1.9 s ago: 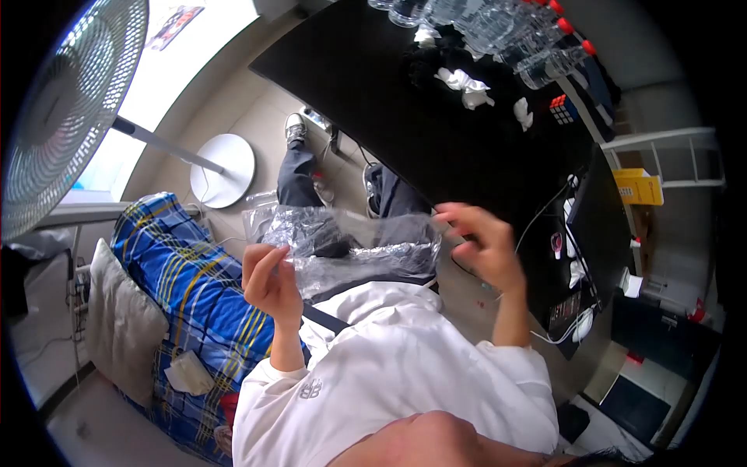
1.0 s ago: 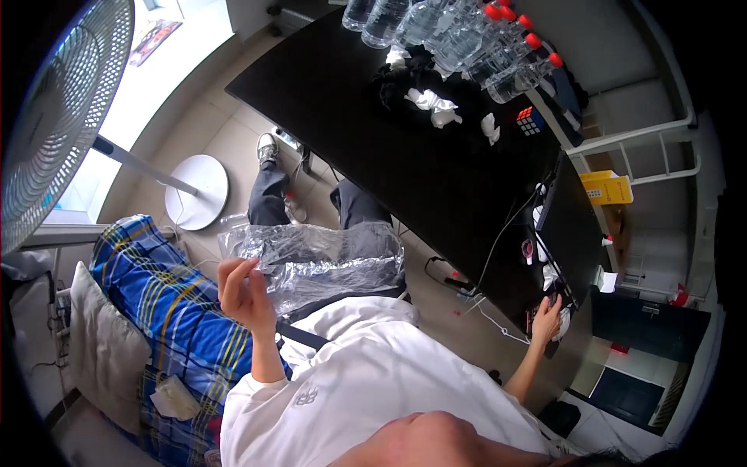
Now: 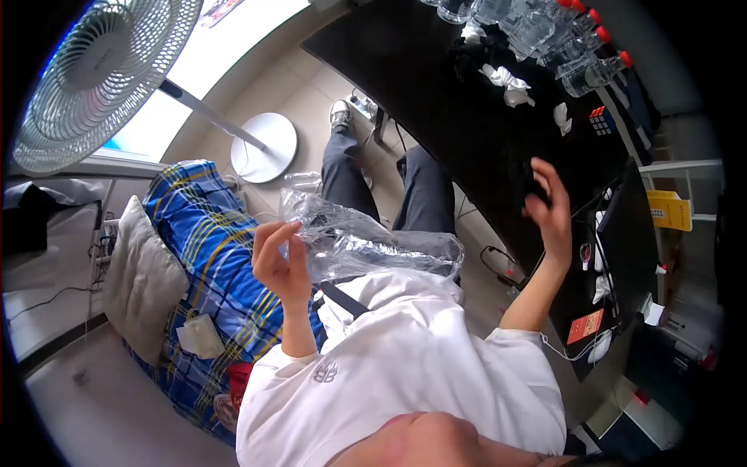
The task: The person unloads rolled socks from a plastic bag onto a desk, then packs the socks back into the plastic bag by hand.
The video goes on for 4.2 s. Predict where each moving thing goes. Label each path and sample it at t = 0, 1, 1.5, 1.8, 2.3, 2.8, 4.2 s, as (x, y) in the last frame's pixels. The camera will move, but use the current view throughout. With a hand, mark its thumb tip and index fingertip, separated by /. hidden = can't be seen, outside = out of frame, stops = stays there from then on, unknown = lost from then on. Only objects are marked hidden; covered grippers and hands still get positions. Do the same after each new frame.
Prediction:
clear plastic bag: (368, 242) (388, 228) (390, 222) (415, 220) (428, 218) (438, 221) (420, 228)
large bunch of black and white rolled socks: (531, 189) (567, 150) (553, 108) (557, 106) (626, 142) (467, 170) hidden
left hand: (298, 232)/(296, 223) (315, 222)/(314, 214) (323, 216)/(325, 209) (341, 195)/(341, 191) (358, 183)/(358, 177) (369, 174)/(370, 165) (373, 199)/(374, 200)
right hand: (522, 193)/(526, 164) (539, 151)/(555, 115) (531, 102)/(550, 96) (532, 99)/(541, 93) (633, 136)/(597, 135) (535, 163)/(471, 144) (525, 141)/(548, 148)

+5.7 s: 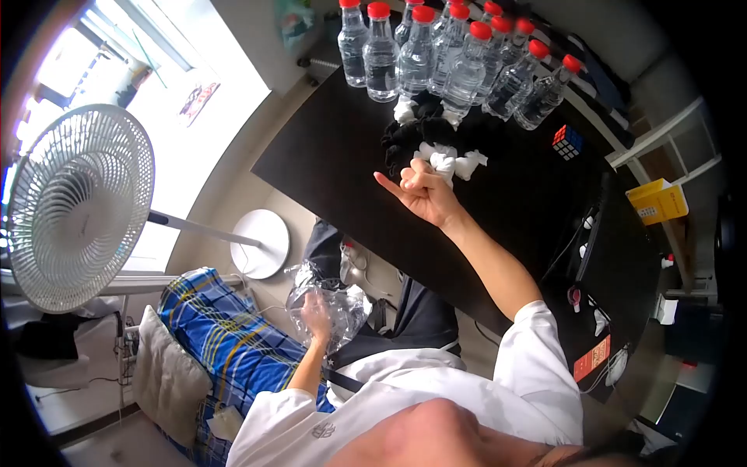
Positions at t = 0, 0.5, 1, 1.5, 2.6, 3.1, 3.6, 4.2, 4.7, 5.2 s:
clear plastic bag: (329, 309) (328, 310) (351, 309) (349, 334) (388, 299) (385, 327) (353, 324) (361, 319) (349, 311) (356, 338)
left hand: (320, 295)/(316, 292) (319, 300)/(314, 295) (311, 300)/(314, 299) (257, 328)/(254, 324) (278, 329)/(276, 324) (293, 343)/(291, 341) (304, 358)/(301, 348) (338, 363)/(335, 356) (380, 355)/(339, 336) (373, 393)/(359, 382)
right hand: (407, 186)/(432, 182) (405, 174)/(429, 183) (399, 181)/(413, 186) (395, 209)/(381, 207) (454, 449)/(446, 443) (554, 433)/(546, 406) (370, 338)/(349, 326) (353, 315)/(330, 294) (355, 322)/(333, 309) (362, 348)/(339, 361)

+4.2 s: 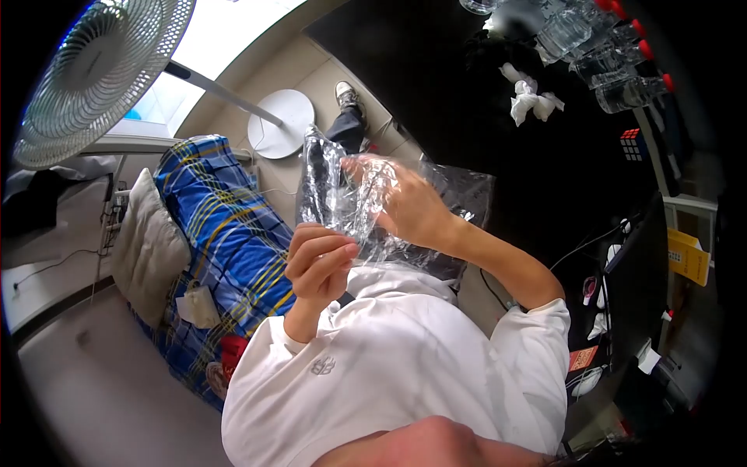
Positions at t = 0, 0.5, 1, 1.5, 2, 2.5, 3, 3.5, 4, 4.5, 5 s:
clear plastic bag: (391, 210) (377, 199) (368, 236) (379, 250) (385, 247) (363, 267) (392, 272) (362, 229) (376, 155) (381, 162) (398, 155)
bunch of black and white rolled socks: (529, 97) (529, 97) (529, 97) (529, 97) (529, 97) (529, 97) (529, 97) (529, 97) (529, 97) (511, 67) (516, 43)
left hand: (352, 253)/(352, 244) (396, 261)/(368, 217) (370, 304)/(369, 285) (329, 279)/(281, 254) (322, 277)/(306, 252) (332, 320)/(314, 265) (310, 232)/(335, 223) (291, 233)/(309, 216) (288, 231)/(306, 208) (292, 228)/(311, 208) (299, 224)/(322, 200)
right hand: (376, 206)/(359, 174) (374, 216)/(355, 194) (370, 250)/(340, 256) (348, 260)/(315, 256) (362, 276)/(338, 253) (372, 332)/(329, 307) (365, 356)/(314, 293) (389, 306)/(352, 269) (464, 53)/(453, 1) (506, 75)/(509, 53) (541, 42)/(508, 26)

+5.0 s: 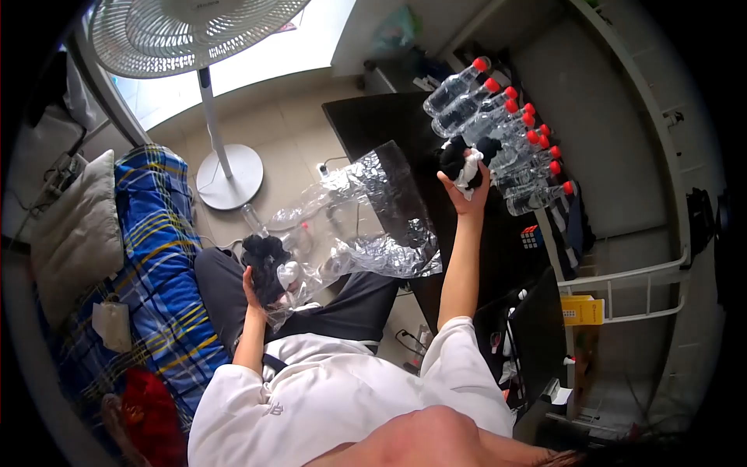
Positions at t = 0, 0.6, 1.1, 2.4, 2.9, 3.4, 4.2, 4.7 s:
bunch of black and white rolled socks: (466, 162) (425, 181) (423, 177) hidden (335, 247) (318, 252) (316, 247) (316, 245)
white rolled sock: hidden hidden hidden hidden hidden (444, 180) (390, 216) (349, 242)
right hand: (483, 164)/(466, 151) (417, 189)/(410, 188) (420, 183)/(409, 179) (411, 209)/(405, 192) (433, 190)/(423, 180) (433, 184)/(430, 173) (393, 217)/(387, 198) (411, 193)/(404, 179)

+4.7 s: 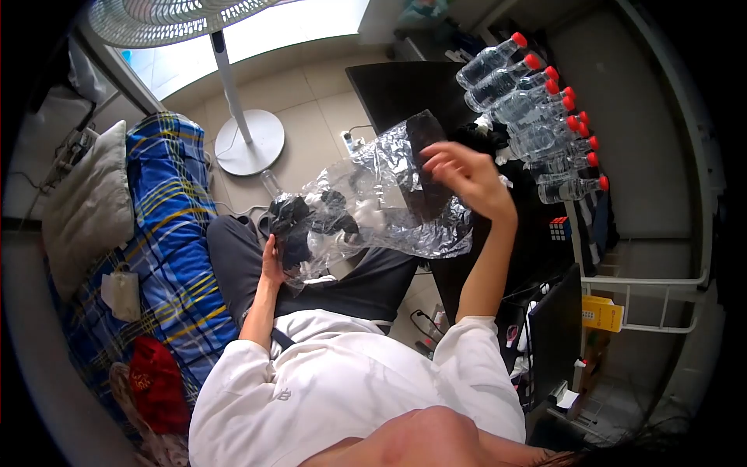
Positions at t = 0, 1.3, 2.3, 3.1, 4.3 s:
clear plastic bag: (371, 204) (371, 210) (371, 221) (364, 207) (336, 225)
large bunch of black and white rolled socks: (292, 230) (290, 229) (292, 230) (286, 228) (266, 230)
bunch of black and white rolled socks: (334, 216) (333, 219) (333, 220) (325, 214) (309, 223)
small bunch of black and white rolled socks: (503, 181) (467, 196) (363, 230) hidden hidden
left hand: (270, 234)/(292, 229) (271, 234)/(291, 226) (267, 231)/(288, 224) (265, 232)/(284, 224) (263, 232)/(264, 220)
right hand: (439, 168)/(432, 152) (459, 207)/(444, 166) (454, 154)/(462, 123) (443, 155)/(452, 132) (402, 189)/(413, 164)

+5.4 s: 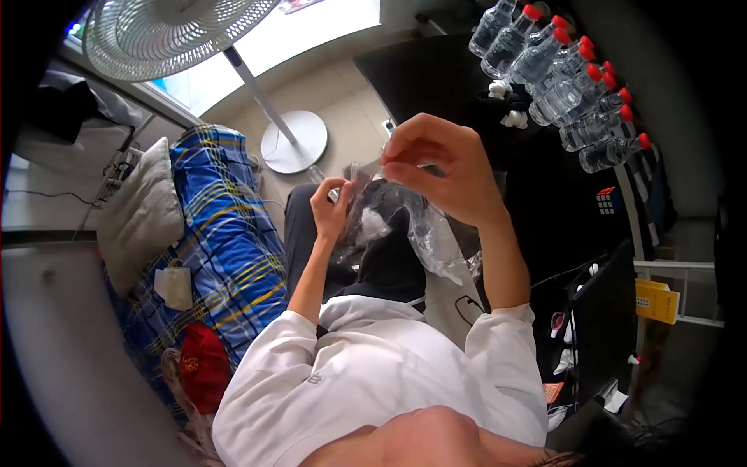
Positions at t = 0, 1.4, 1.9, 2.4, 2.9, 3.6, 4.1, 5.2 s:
clear plastic bag: (391, 222) (350, 189) (353, 190) (355, 188) (361, 186) (355, 190) (357, 190) (355, 218)
handful of black and white rolled socks: (511, 118) (511, 118) (500, 120) (488, 122) (441, 161) (408, 173) (358, 203) hidden
left hand: (354, 188)/(347, 179) (315, 209)/(298, 183) (293, 203)/(294, 197) (288, 200)/(290, 196) (301, 200)/(301, 194) (295, 202)/(296, 197) (293, 200)/(294, 195) (306, 199)/(309, 184)
right hand: (388, 172)/(390, 155) (394, 163)/(395, 150) (474, 98)/(482, 79) (475, 128)/(488, 115) (426, 171)/(449, 147) (398, 190)/(395, 162) (384, 196)/(369, 176) (422, 174)/(404, 158)

